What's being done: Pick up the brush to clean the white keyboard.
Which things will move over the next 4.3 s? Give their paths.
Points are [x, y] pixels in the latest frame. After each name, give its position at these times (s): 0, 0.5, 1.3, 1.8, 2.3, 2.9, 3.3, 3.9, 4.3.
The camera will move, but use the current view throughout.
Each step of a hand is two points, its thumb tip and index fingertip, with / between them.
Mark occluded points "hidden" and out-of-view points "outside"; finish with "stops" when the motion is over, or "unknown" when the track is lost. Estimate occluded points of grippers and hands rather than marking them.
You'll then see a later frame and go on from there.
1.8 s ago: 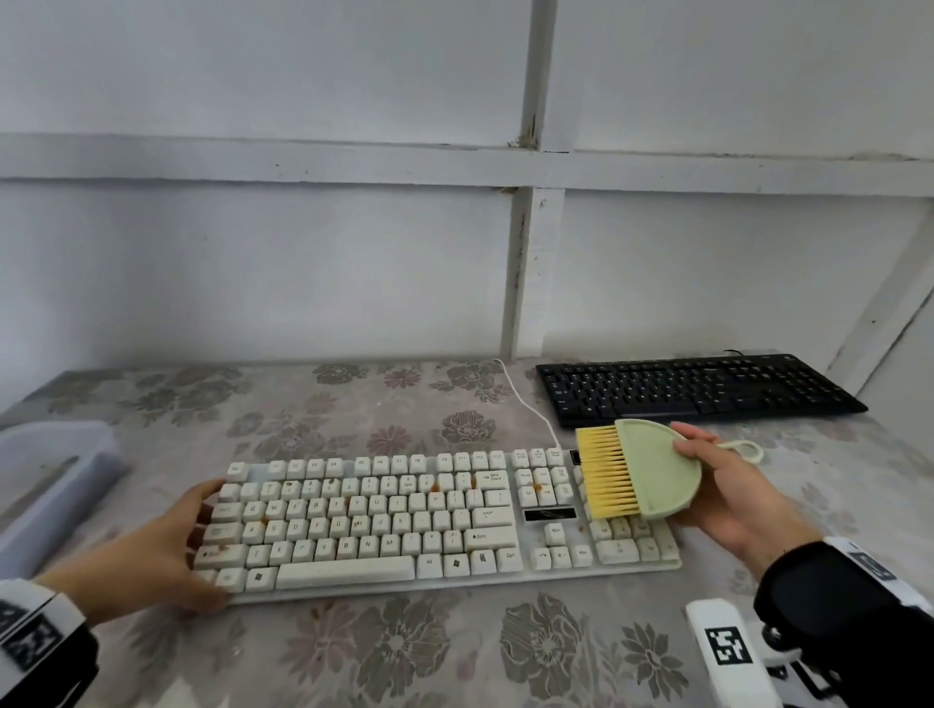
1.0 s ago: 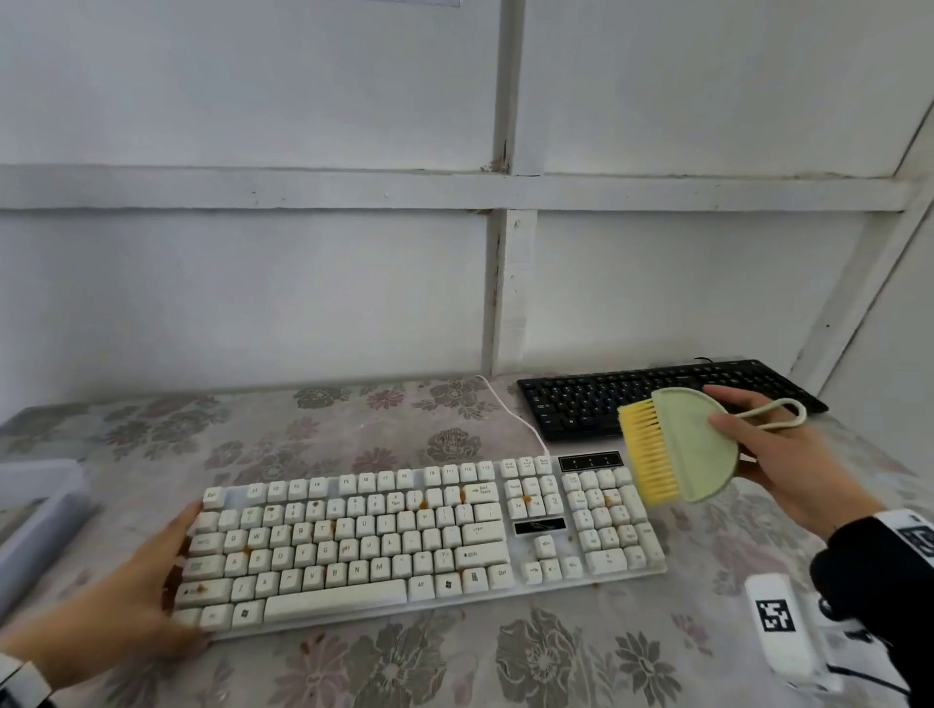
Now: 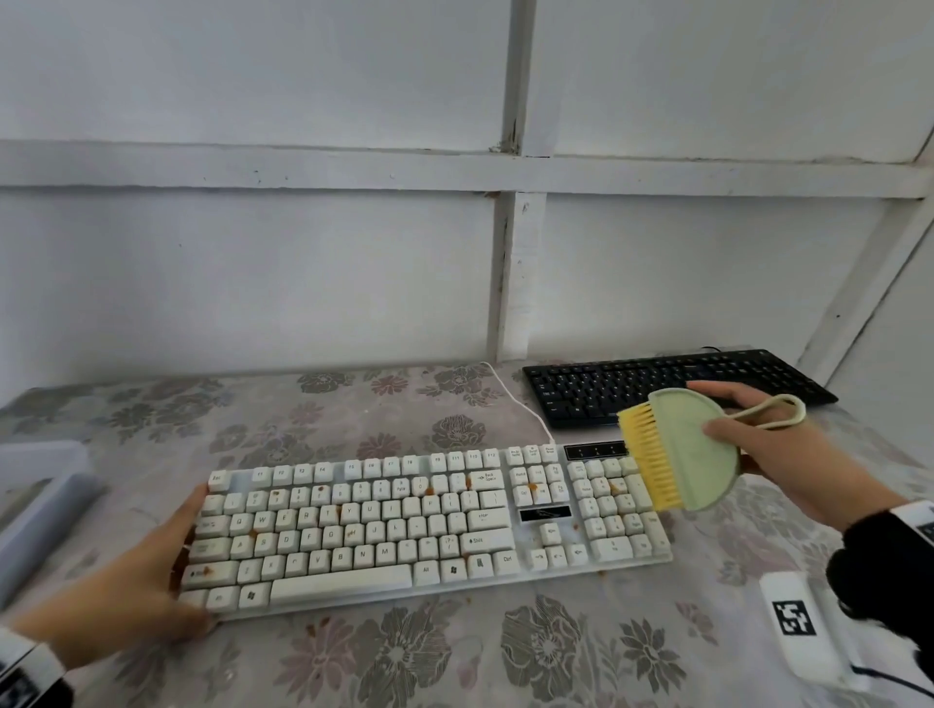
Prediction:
green hand brush with yellow bristles: [684, 450] [720, 491] [715, 456] [676, 443] [701, 513] [699, 533] [680, 492] [663, 465] [688, 528]
left hand: [206, 633]/[212, 478] [201, 638]/[205, 481] [225, 619]/[233, 481] [228, 617]/[238, 480] [234, 614]/[249, 478] [238, 619]/[244, 475] [240, 621]/[246, 478] [241, 614]/[235, 474] [240, 617]/[236, 482]
right hand: [704, 428]/[683, 392] [738, 458]/[711, 428] [738, 432]/[717, 392] [692, 422]/[671, 382] [707, 475]/[674, 448] [705, 496]/[671, 464] [691, 470]/[661, 434] [676, 444]/[651, 406] [686, 483]/[656, 455]

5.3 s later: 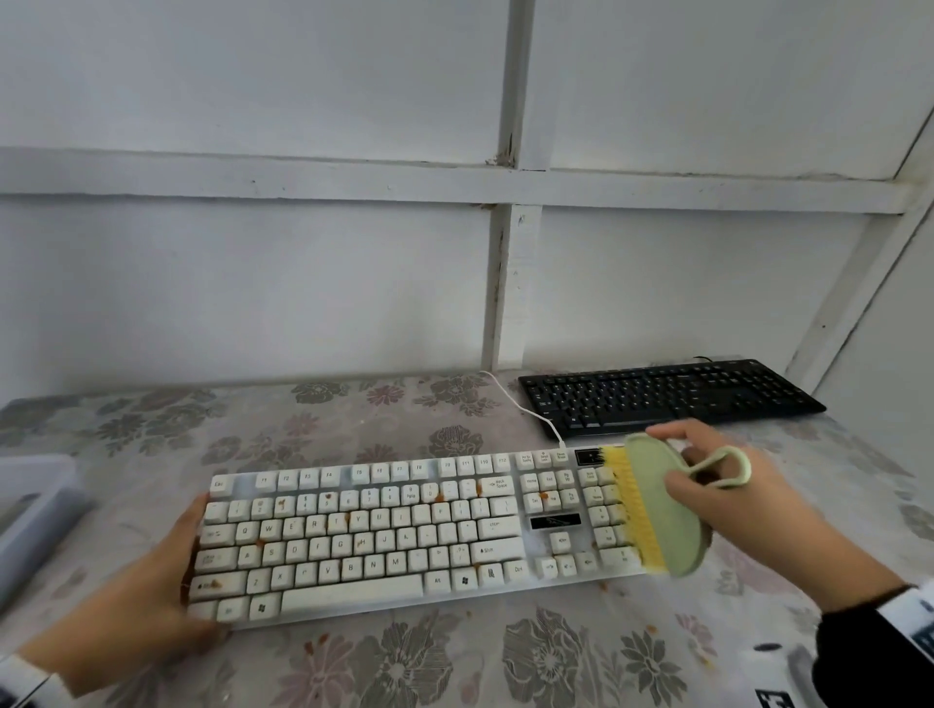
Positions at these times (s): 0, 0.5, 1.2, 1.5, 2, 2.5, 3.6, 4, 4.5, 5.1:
green hand brush with yellow bristles: [663, 502] [641, 472] [640, 479] [667, 538] [663, 550] [612, 499] [620, 495] [664, 565] [605, 480] [616, 488]
right hand: [664, 478]/[639, 446] [651, 446]/[627, 405] [649, 451]/[625, 413] [665, 492]/[633, 459] [665, 505]/[634, 474] [620, 473]/[592, 433] [634, 465]/[609, 428] [658, 509]/[626, 482] [616, 451]/[591, 412] [626, 450]/[595, 415]

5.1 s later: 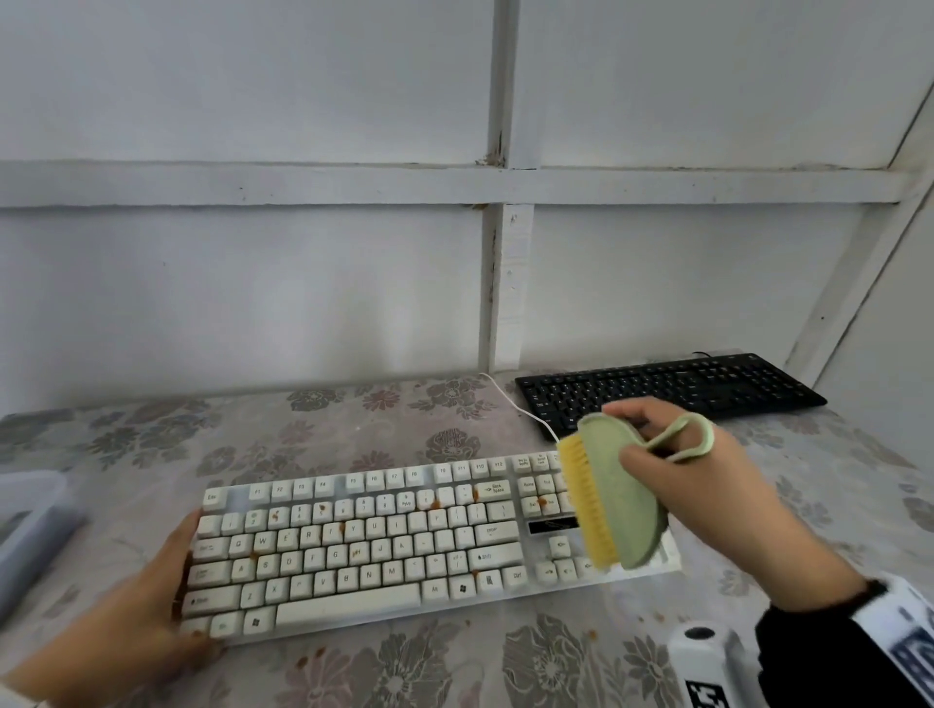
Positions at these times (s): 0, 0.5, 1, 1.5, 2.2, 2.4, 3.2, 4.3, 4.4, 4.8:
green hand brush with yellow bristles: [613, 491] [614, 570] [594, 514] [626, 512] [593, 574] [593, 498] [576, 484] [545, 526] [552, 544] [553, 483]
right hand: [623, 451]/[590, 416] [613, 520]/[576, 494] [600, 484]/[570, 452] [627, 464]/[597, 435] [592, 523]/[561, 497] [602, 458]/[572, 424] [587, 454]/[561, 417] [548, 487]/[520, 464] [557, 503]/[528, 479] [565, 443]/[540, 411]

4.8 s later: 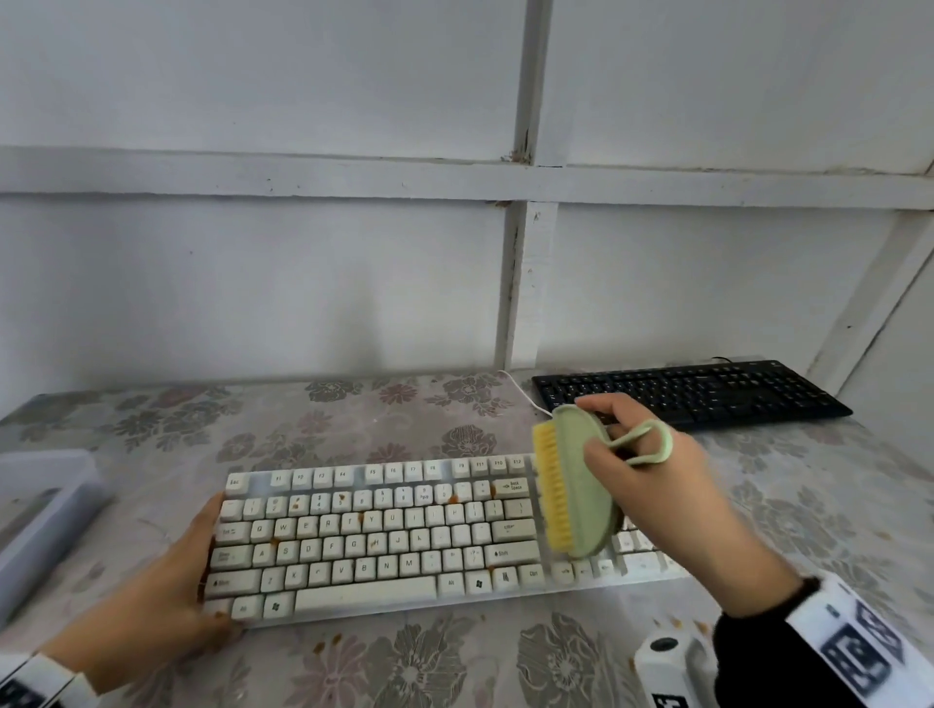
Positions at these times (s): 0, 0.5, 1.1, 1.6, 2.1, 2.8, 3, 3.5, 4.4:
green hand brush with yellow bristles: [575, 482] [600, 573] [590, 585] [610, 460] [540, 543] [534, 526] [548, 594] [530, 535] [515, 571]
left hand: [255, 633]/[259, 479] [255, 632]/[263, 479] [247, 631]/[257, 483] [246, 631]/[255, 484] [247, 629]/[265, 486] [251, 636]/[269, 488] [253, 633]/[268, 486] [272, 627]/[263, 488] [261, 614]/[263, 484]
right hand: [588, 442]/[564, 410] [596, 507]/[566, 484] [587, 533]/[555, 509] [610, 414]/[608, 384] [549, 509]/[524, 476] [539, 489]/[516, 466] [549, 537]/[516, 513] [540, 497]/[517, 471] [522, 530]/[494, 500]

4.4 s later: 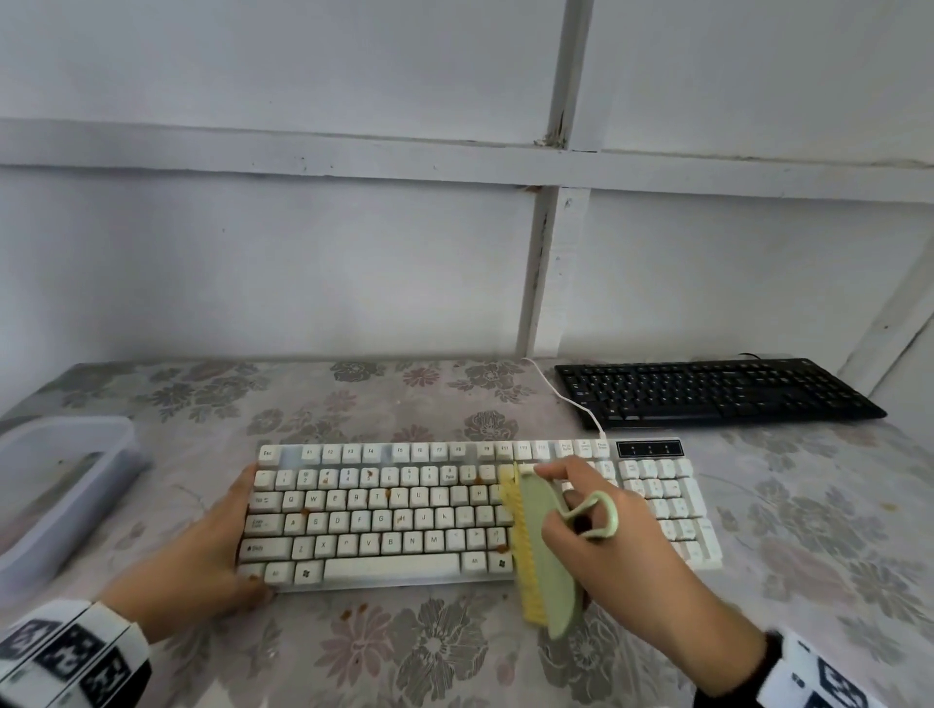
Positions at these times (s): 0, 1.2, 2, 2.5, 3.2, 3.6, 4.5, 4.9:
green hand brush with yellow bristles: [541, 552] [533, 487] [508, 478] [513, 500] [518, 506] [503, 512] [477, 512] [491, 448]
right hand: [549, 512]/[522, 482] [545, 450]/[525, 419] [515, 440]/[497, 405] [525, 455]/[500, 418] [523, 455]/[502, 425] [504, 481]/[484, 448] [477, 483]/[461, 450] [504, 415]/[492, 376]

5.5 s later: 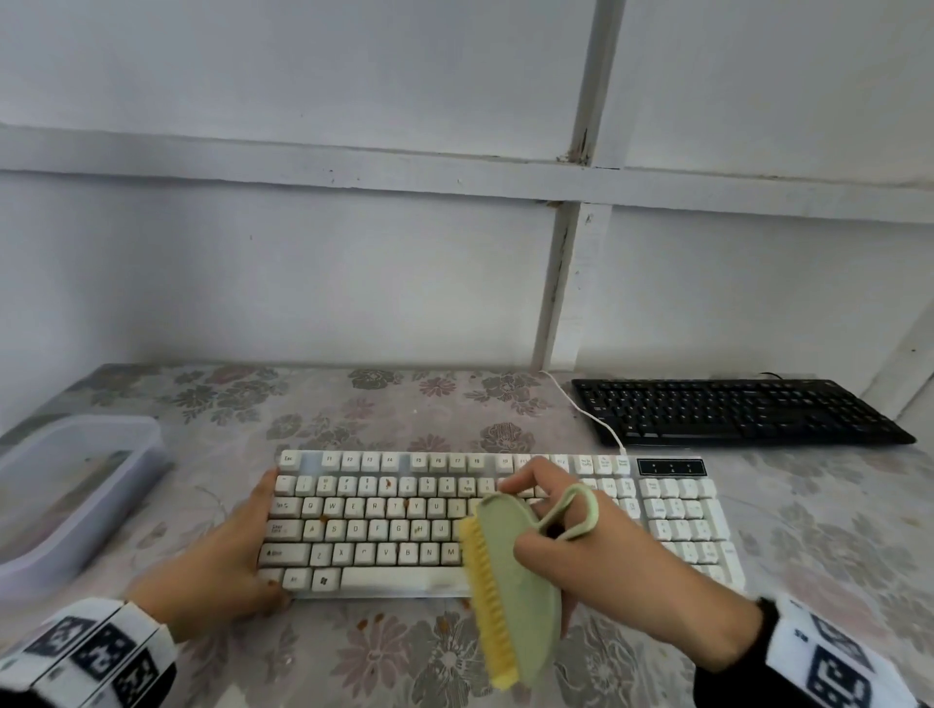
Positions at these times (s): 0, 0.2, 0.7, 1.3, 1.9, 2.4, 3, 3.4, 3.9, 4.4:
green hand brush with yellow bristles: [512, 588] [524, 479] [496, 577] [464, 472] [476, 557] [463, 547] [456, 514] [471, 535] [436, 561] [435, 491]
right hand: [519, 531]/[496, 495] [536, 448]/[523, 408] [495, 538]/[479, 502] [469, 460]/[470, 406] [483, 517]/[471, 466] [462, 523]/[456, 480] [456, 493]/[453, 450] [476, 498]/[464, 454] [437, 530]/[428, 491] [441, 468]/[435, 425]

